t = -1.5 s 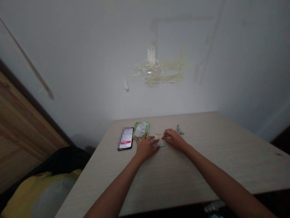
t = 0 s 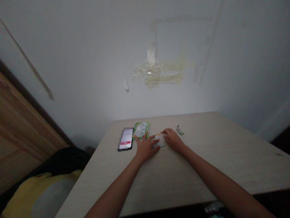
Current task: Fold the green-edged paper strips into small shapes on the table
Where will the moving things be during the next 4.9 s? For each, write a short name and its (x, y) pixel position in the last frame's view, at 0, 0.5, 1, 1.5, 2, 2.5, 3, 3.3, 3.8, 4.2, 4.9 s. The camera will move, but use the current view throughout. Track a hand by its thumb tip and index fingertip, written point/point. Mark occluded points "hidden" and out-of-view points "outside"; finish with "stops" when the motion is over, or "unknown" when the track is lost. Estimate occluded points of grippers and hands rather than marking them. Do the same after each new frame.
left hand: (160, 147)/(160, 141) (160, 146)/(161, 140) (160, 146)/(160, 140) (160, 146)/(160, 140) (159, 148)/(159, 140) (159, 146)/(159, 143) (157, 142)/(158, 141) (157, 145)/(156, 135) (156, 145)/(156, 138) (158, 146)/(158, 141) (159, 147)/(158, 142)
right hand: (165, 136)/(162, 133) (165, 137)/(163, 138) (167, 141)/(164, 143) (167, 144)/(167, 146) (165, 145)/(161, 141) (164, 146)/(161, 143) (161, 144)/(161, 144) (163, 140)/(159, 136) (169, 139)/(161, 133) (166, 142)/(162, 138) (165, 145)/(162, 140)

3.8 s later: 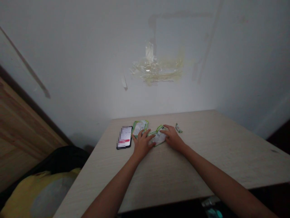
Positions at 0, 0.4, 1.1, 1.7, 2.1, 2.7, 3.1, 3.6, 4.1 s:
right hand: (168, 137)/(160, 131) (164, 140)/(160, 136) (164, 143)/(160, 138) (163, 144)/(159, 139) (162, 138)/(162, 139) (162, 136)/(161, 136) (161, 136)/(161, 136) (162, 141)/(159, 140) (163, 137)/(161, 136)

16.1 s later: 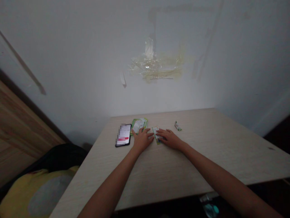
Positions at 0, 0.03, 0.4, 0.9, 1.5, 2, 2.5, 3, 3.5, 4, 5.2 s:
right hand: (160, 139)/(155, 135) (160, 139)/(155, 135) (160, 139)/(155, 135) (160, 139)/(156, 134) (160, 139)/(156, 134) (161, 135)/(159, 134) (162, 134)/(159, 134) (161, 135)/(159, 135) (162, 135)/(160, 134) (162, 138)/(159, 138) (164, 134)/(163, 137)

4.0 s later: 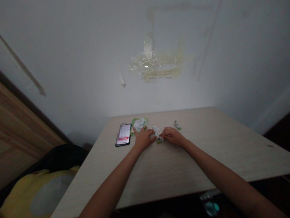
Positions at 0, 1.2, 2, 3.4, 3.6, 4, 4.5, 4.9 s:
right hand: (162, 137)/(159, 137) (164, 133)/(163, 136) (163, 133)/(162, 133) (162, 129)/(159, 126) (162, 131)/(159, 131) (163, 135)/(161, 136) (161, 132)/(160, 132) (160, 129)/(159, 129)

